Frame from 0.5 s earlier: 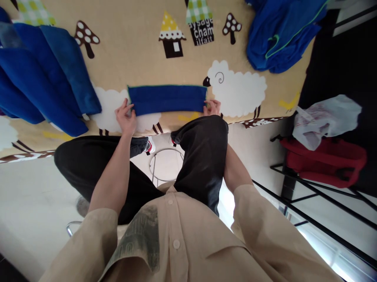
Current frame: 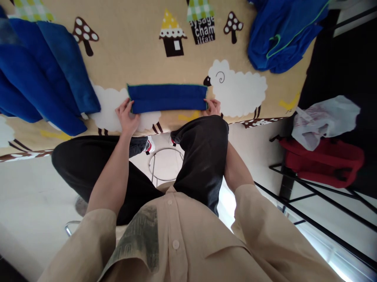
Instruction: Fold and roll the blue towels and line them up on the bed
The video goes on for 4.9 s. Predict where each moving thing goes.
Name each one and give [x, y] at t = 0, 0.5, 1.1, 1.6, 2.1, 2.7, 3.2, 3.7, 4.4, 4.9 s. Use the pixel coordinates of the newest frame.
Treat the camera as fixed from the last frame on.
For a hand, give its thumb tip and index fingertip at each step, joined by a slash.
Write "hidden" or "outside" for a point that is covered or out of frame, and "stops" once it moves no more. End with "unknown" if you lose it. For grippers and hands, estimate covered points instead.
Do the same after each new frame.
blue towel with green trim: [168, 98] [168, 95] [167, 99] [167, 99] [167, 98] [171, 99] [163, 97] [71, 87] [74, 92] [64, 86]
left hand: [138, 114]/[134, 101] [131, 107]/[132, 99] [126, 99]/[126, 107] [125, 101]/[126, 103] [138, 117]/[130, 104] [137, 99]/[137, 100] [121, 84]/[117, 85] outside outside outside

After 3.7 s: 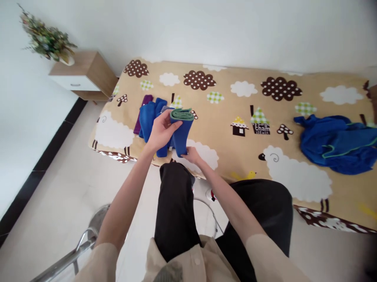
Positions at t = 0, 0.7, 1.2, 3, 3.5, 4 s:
blue towel with green trim: [181, 132] [177, 134] [176, 130] [173, 125] stops
blue towel with green trim: [350, 143] [350, 143] [350, 143] [350, 143] [361, 132] outside
left hand: [180, 119]/[175, 112] [171, 131]/[168, 124] [173, 129]/[160, 109] unknown
right hand: [183, 155]/[182, 154] [174, 156]/[174, 154] [173, 158]/[176, 152] [338, 146]/[355, 146] [329, 143]/[344, 138] [376, 117]/[376, 111]

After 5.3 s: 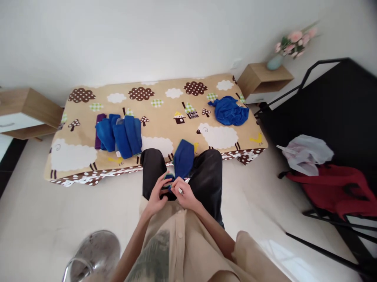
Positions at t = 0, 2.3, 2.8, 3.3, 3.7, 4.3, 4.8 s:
blue towel with green trim: [183, 161] [169, 134] [172, 122] [161, 136] [153, 138] [160, 138] [179, 118]
right hand: [173, 189]/[177, 195] [253, 110]/[248, 110] [257, 120]/[261, 112] [237, 131]/[236, 128] [213, 143]/[214, 133] [222, 132]/[221, 134] [256, 100]/[258, 103]

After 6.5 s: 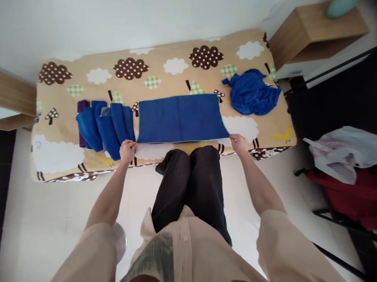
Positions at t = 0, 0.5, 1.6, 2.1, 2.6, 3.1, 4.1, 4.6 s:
left hand: [136, 143]/[137, 144] [138, 152]/[139, 153] [143, 126]/[142, 123] [145, 102]/[142, 106] [163, 132]/[159, 132] [164, 145]/[161, 137] [164, 147]/[161, 139] [183, 157]/[183, 157]
right hand: [232, 138]/[228, 137] [230, 146]/[226, 145] [190, 134]/[195, 127] [190, 138]/[195, 130] [190, 138]/[196, 130] [190, 136]/[195, 130] [181, 93]/[184, 98] unknown

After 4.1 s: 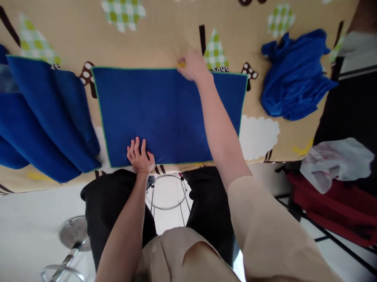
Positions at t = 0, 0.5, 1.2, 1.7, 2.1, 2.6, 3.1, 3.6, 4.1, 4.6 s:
blue towel with green trim: [174, 118] [177, 110] [180, 114] [189, 145] hidden hidden [207, 227] [229, 24] [184, 125] [182, 130]
left hand: [149, 153]/[143, 139] [177, 172]/[176, 168] [180, 165]/[179, 176] [116, 186]/[120, 182] unknown

